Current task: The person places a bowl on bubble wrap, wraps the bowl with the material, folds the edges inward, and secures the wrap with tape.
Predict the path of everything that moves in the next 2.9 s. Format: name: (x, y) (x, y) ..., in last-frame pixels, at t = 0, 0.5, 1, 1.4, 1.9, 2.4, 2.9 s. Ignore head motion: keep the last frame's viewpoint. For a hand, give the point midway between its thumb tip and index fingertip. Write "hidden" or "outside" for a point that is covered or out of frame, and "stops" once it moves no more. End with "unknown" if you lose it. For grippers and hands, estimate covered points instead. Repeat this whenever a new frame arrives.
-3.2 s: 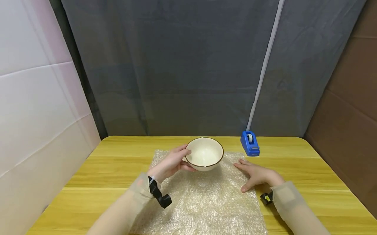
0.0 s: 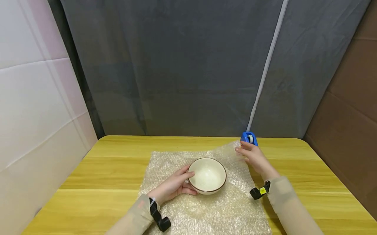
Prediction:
right hand: (229, 145) (222, 148) (214, 156) (199, 173) (199, 182) (202, 181) (199, 184)

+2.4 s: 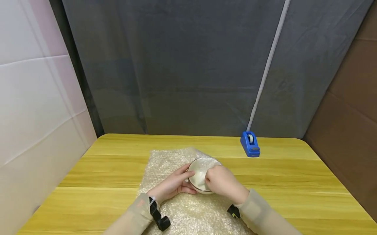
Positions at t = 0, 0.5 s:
left hand: (186, 167) (185, 160)

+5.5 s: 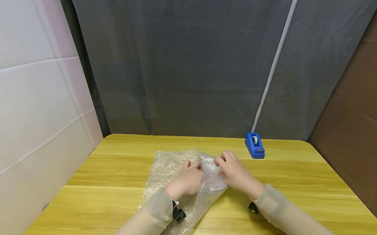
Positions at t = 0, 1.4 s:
left hand: (191, 182) (192, 172)
right hand: (210, 168) (206, 185)

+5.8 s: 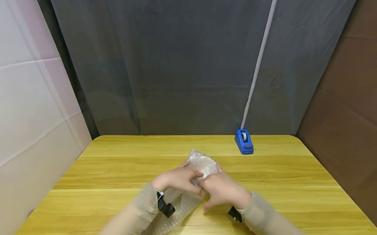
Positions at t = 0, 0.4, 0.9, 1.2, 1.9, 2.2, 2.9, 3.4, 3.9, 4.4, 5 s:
bubble wrap sheet: (186, 195) (184, 191) (183, 191) (189, 186) (203, 187) (200, 177) (201, 171) (199, 169) stops
left hand: (195, 182) (171, 168) (155, 191) (168, 191) (187, 185) (184, 180) (183, 173) (192, 186) (192, 184) (195, 183) (193, 186)
right hand: (194, 201) (196, 199) (195, 200) (196, 200) (197, 194) (186, 193) (186, 173) (191, 170) (193, 176) (195, 180) (194, 180)

